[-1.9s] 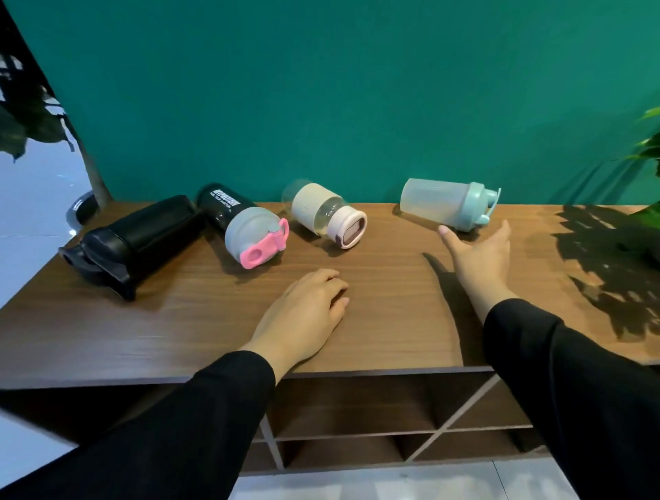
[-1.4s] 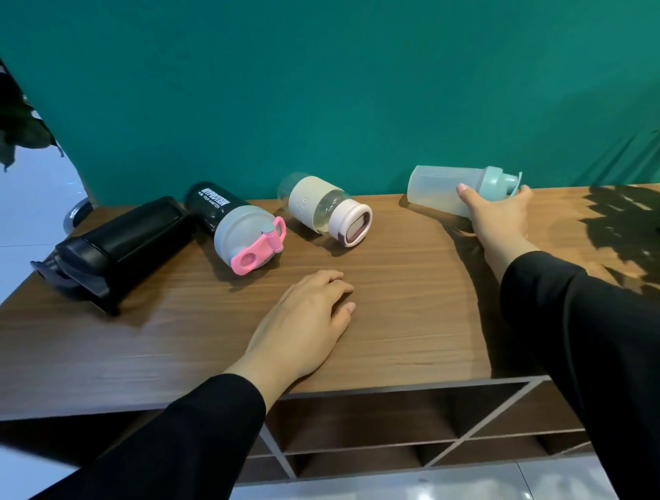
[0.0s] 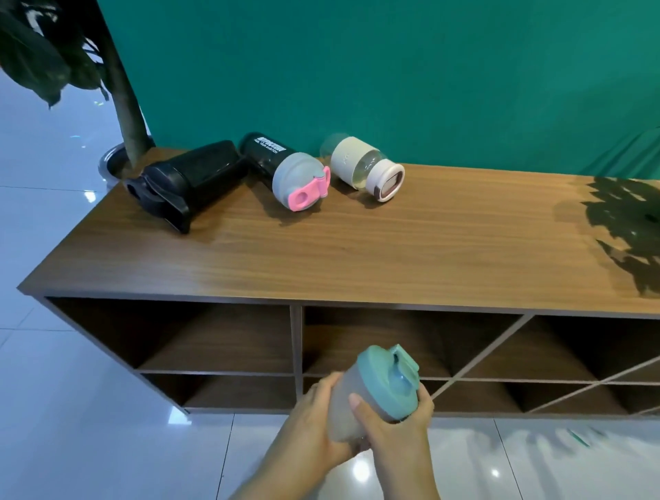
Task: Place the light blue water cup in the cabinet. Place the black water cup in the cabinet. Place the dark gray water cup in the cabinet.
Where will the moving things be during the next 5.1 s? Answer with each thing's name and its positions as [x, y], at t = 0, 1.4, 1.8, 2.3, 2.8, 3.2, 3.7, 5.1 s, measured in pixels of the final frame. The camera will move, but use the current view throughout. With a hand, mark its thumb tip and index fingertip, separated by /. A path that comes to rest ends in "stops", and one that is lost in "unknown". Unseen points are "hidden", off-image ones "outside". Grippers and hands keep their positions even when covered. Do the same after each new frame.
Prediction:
light blue shaker bottle: [371, 392] [340, 337] stops
black MyProtein shaker with gray and pink lid: [285, 171] [285, 171] [284, 168] [301, 186] [384, 386] [391, 409] [410, 345] [407, 336]
left hand: [380, 444]/[348, 368] [280, 342]/[286, 333] [264, 330]/[272, 322] [260, 331]/[267, 324] [229, 323]/[281, 339] [326, 379]/[336, 393] [294, 359]/[304, 359] [192, 198]/[136, 164]
right hand: [344, 400]/[408, 368] [311, 343]/[364, 295] [270, 166]/[337, 150] [290, 217]/[350, 176] [407, 453]/[447, 316] [375, 411]/[433, 377] [383, 351]/[432, 316] [277, 397]/[279, 398]

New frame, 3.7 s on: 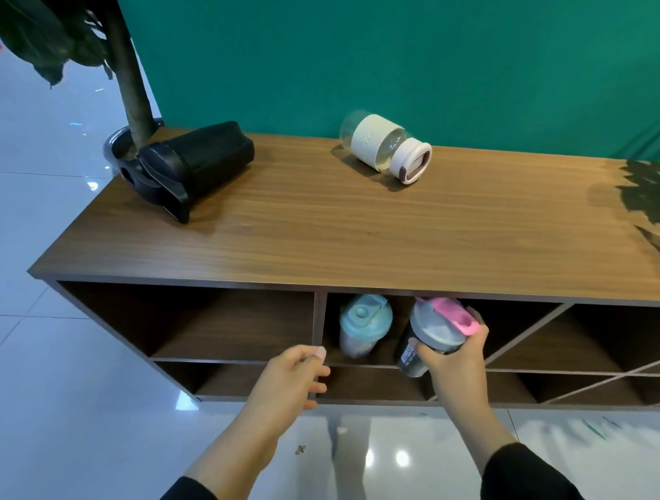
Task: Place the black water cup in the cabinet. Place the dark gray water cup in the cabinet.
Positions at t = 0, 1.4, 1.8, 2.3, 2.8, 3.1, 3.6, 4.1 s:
dark gray shaker bottle: [188, 167] [198, 157] [194, 166] [195, 416] [217, 357] [265, 329] [290, 318] [269, 316]
left hand: [318, 347]/[327, 347] [208, 176]/[147, 138] [184, 187]/[149, 145] [138, 461]/[177, 364] [219, 347]/[187, 292] [275, 314]/[247, 302] [303, 318]/[270, 293] [220, 319]/[222, 322]
right hand: [408, 340]/[459, 304] [300, 386]/[301, 387] [317, 381]/[311, 381] [229, 438]/[233, 401] [255, 410]/[279, 392] [257, 433]/[258, 439] [276, 414]/[270, 419] [271, 353]/[284, 404]

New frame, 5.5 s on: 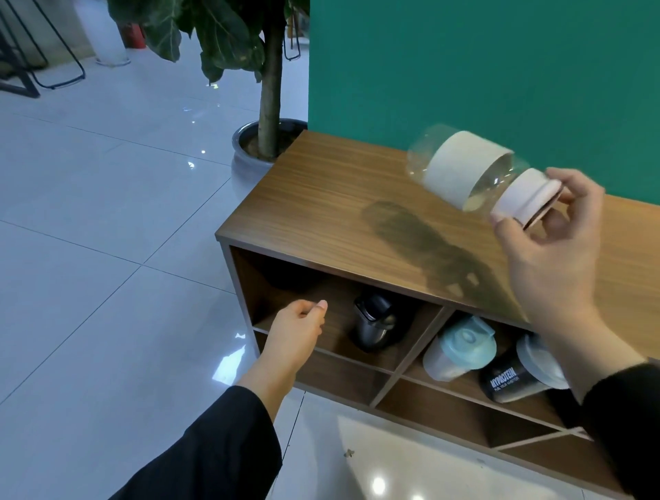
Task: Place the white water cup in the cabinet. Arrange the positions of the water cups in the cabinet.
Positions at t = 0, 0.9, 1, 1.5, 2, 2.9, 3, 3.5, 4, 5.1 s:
glass bottle with white sleeve and lid: [483, 177] [310, 332] [304, 321] [296, 294] stops
left hand: [322, 301]/[320, 303] [279, 319]/[283, 327] [285, 317]/[284, 324] [281, 308]/[282, 301] [279, 296]/[286, 291] [322, 345]/[327, 337] [331, 334]/[333, 314] [343, 333]/[343, 304] [348, 336]/[348, 305] [453, 369]/[437, 332]
right hand: [497, 215]/[551, 175] [292, 346]/[326, 301] [287, 339]/[316, 290] [286, 305]/[298, 273] [295, 312]/[311, 285] [357, 367]/[367, 348] [361, 357]/[385, 337] [372, 337]/[396, 319] [367, 342]/[389, 318] [467, 382]/[481, 354]

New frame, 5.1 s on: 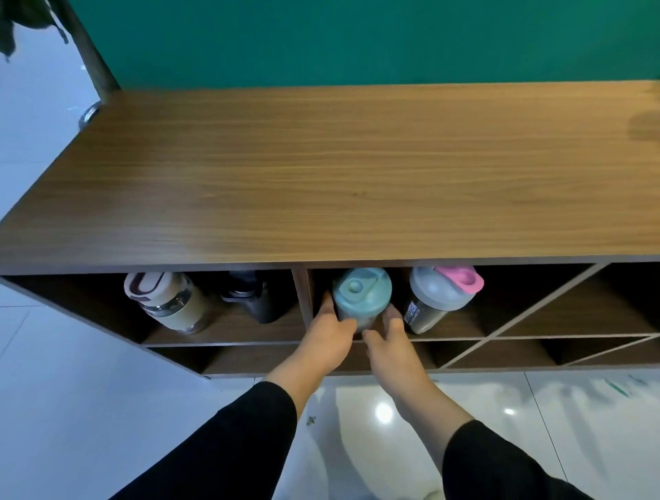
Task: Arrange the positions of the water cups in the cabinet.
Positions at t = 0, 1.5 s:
black MyProtein shaker with gray and pink lid: [438, 295] [456, 287]
left hand: [352, 322]/[335, 287] [452, 323]/[433, 275]
right hand: [367, 332]/[381, 296] [458, 320]/[482, 287]

